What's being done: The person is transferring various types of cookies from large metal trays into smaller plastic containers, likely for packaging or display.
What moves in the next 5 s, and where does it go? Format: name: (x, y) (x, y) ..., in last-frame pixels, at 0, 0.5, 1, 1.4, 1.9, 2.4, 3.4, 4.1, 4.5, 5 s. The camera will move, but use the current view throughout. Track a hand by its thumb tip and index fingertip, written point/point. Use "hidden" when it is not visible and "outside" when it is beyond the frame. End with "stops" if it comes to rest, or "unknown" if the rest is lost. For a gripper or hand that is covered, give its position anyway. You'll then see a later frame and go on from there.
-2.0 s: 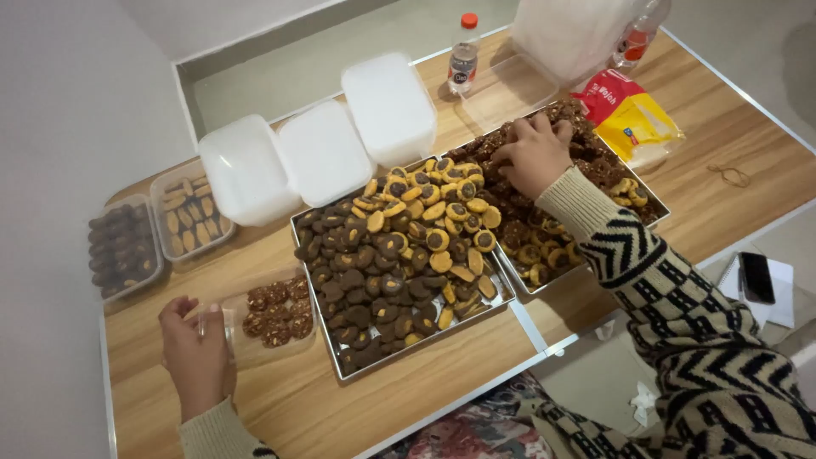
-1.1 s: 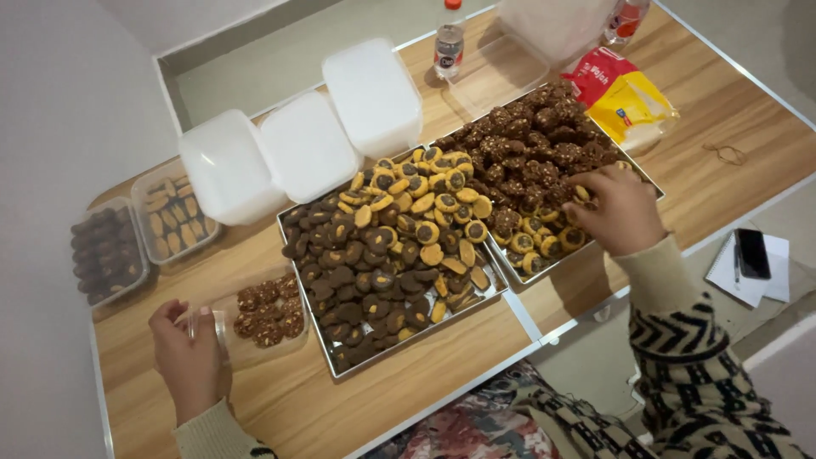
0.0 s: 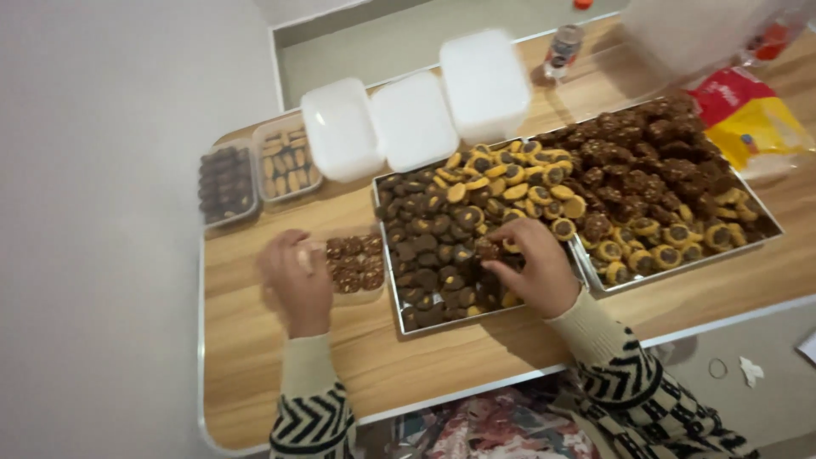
nut-topped chocolate cookie: (487, 250) (438, 283) (434, 288) (337, 273) (312, 282) (320, 288) (322, 288) stops
left hand: (315, 248)/(308, 238) (439, 301)/(429, 272) (445, 302)/(433, 272) (369, 271)/(355, 249) (319, 291)/(315, 272) (312, 288)/(317, 285) (317, 286)/(321, 267) (310, 276)/(320, 264) (314, 278)/(321, 265) (322, 280)/(324, 270)
right hand: (483, 262)/(491, 235) (450, 292)/(447, 275) (451, 294)/(447, 278) (452, 286)/(449, 267) (455, 282)/(448, 271) (464, 272)/(452, 271) stops

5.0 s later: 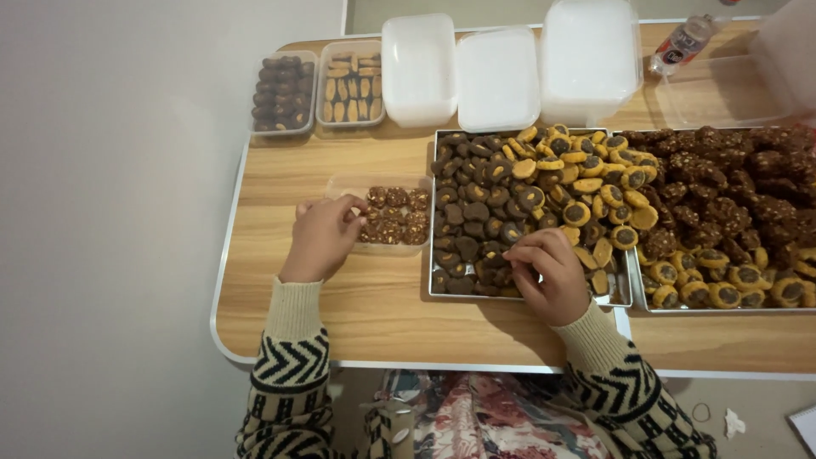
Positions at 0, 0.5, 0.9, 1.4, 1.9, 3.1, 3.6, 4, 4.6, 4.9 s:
left hand: (364, 224)/(368, 214) (359, 214)/(364, 204) (328, 198)/(323, 199) (314, 197)/(320, 201) (308, 201)/(317, 192) (299, 199)/(303, 191) (291, 199)/(293, 191) stops
right hand: (516, 256)/(505, 256) (518, 254)/(508, 257) (579, 252)/(576, 251) (783, 239)/(787, 234) (787, 232)/(805, 212) (764, 230)/(784, 208) (763, 233)/(775, 212) (763, 231)/(778, 213) stops

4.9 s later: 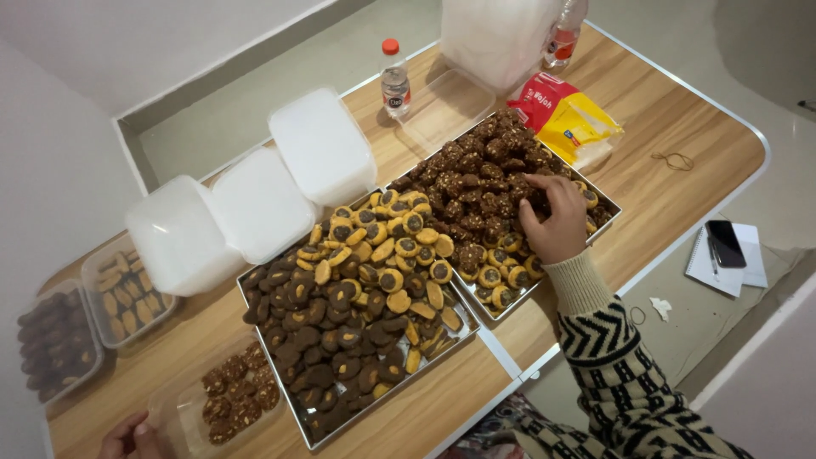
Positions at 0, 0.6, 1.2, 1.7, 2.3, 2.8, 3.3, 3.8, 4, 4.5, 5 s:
nut-topped chocolate cookie: hidden hidden hidden (552, 206) (542, 223) (539, 223) (534, 227) (503, 237) (488, 240) (423, 304) (386, 343)
left hand: (142, 426)/(142, 416) (141, 422)/(146, 414) (142, 424)/(143, 415) (141, 426)/(142, 415) (143, 425)/(144, 415) (140, 429)/(140, 416) (135, 434)/(139, 420) (136, 438)/(137, 423) (167, 425)/(166, 416) (397, 373)/(386, 351) (389, 370)/(372, 344)
right hand: (525, 199)/(526, 179) (527, 202)/(527, 179) (534, 199)/(534, 179) (540, 202)/(540, 194) (528, 221)/(527, 215) (525, 219)/(522, 212) (521, 232)/(520, 211) (513, 241)/(512, 222) (499, 247)/(499, 226) (434, 308)/(426, 275) (406, 343)/(391, 302)

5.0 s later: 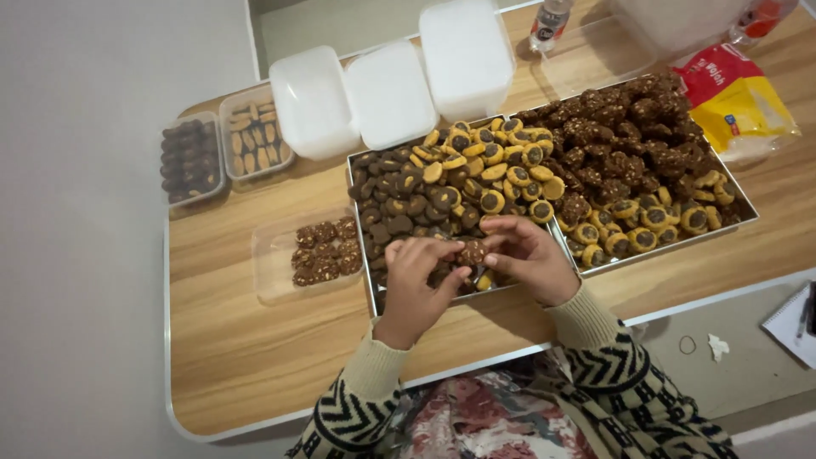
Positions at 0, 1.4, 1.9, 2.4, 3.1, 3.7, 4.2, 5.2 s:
nut-topped chocolate cookie: (472, 252) (437, 134) (444, 170) (443, 200) (450, 230) (449, 225) (448, 226) (454, 212)
left hand: (473, 272)/(464, 246) (412, 142)/(438, 174) (422, 176)/(438, 201) (421, 215)/(429, 226) (431, 254)/(431, 245) (447, 250)/(435, 227) (416, 218)/(429, 240) (420, 223)/(423, 196)
right hand: (485, 262)/(484, 221) (464, 123)/(458, 157) (469, 164)/(465, 197) (472, 194)/(466, 221) (481, 234)/(470, 233) (478, 233)/(466, 229) (475, 236)/(466, 232) (487, 210)/(484, 232)

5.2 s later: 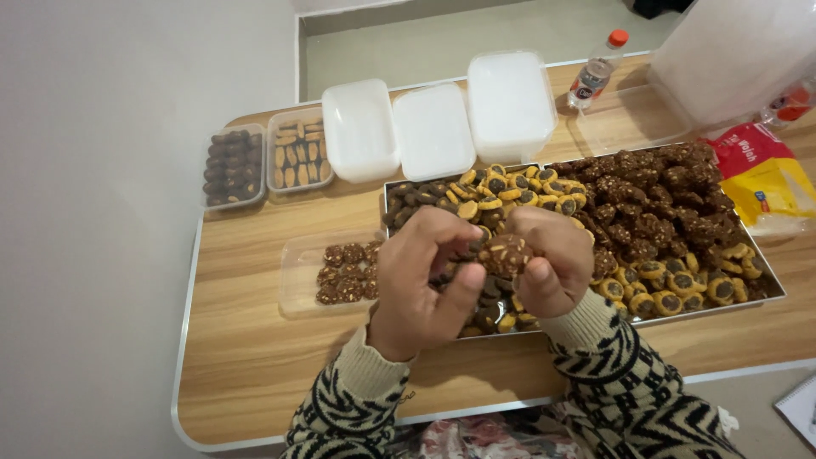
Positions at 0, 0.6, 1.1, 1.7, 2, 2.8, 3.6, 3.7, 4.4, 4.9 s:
nut-topped chocolate cookie: (504, 255) (501, 258) (506, 255) (490, 242) (432, 222) (300, 257) stops
left hand: (479, 265)/(480, 238) (478, 256)/(489, 235) (461, 237)/(470, 230) (471, 241)/(477, 247) (406, 221)/(424, 231) (295, 259)/(297, 270) (285, 254)/(285, 261) (286, 248)/(289, 258) (280, 246)/(288, 263) (288, 248)/(302, 268)
right hand: (537, 257)/(525, 276) (523, 273)/(520, 278) (534, 259)/(518, 274) (520, 240)/(502, 261) (519, 222)/(500, 242) (608, 270)/(596, 281) (604, 279)/(592, 287) stops

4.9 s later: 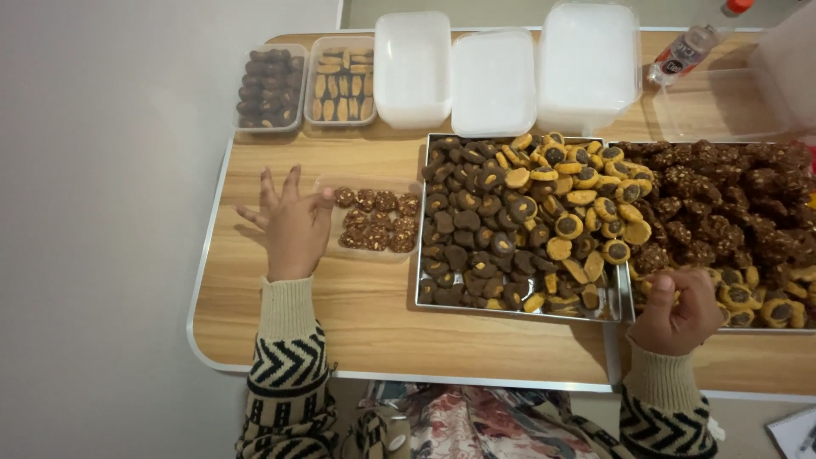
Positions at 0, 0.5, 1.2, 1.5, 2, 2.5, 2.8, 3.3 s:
left hand: (333, 186)/(340, 210) (320, 191)/(313, 183) (302, 182)/(323, 200) (298, 183)/(318, 196) (296, 182)/(314, 191) (291, 178)/(307, 185) (295, 177)/(309, 183) (290, 180)/(302, 185)
right hand: (671, 279)/(650, 284) (677, 283)/(658, 297) (740, 254)/(737, 257) (750, 237)/(750, 229) (709, 229)/(733, 225) (703, 235)/(714, 227) (731, 234)/(730, 228) (789, 252)/(779, 234)

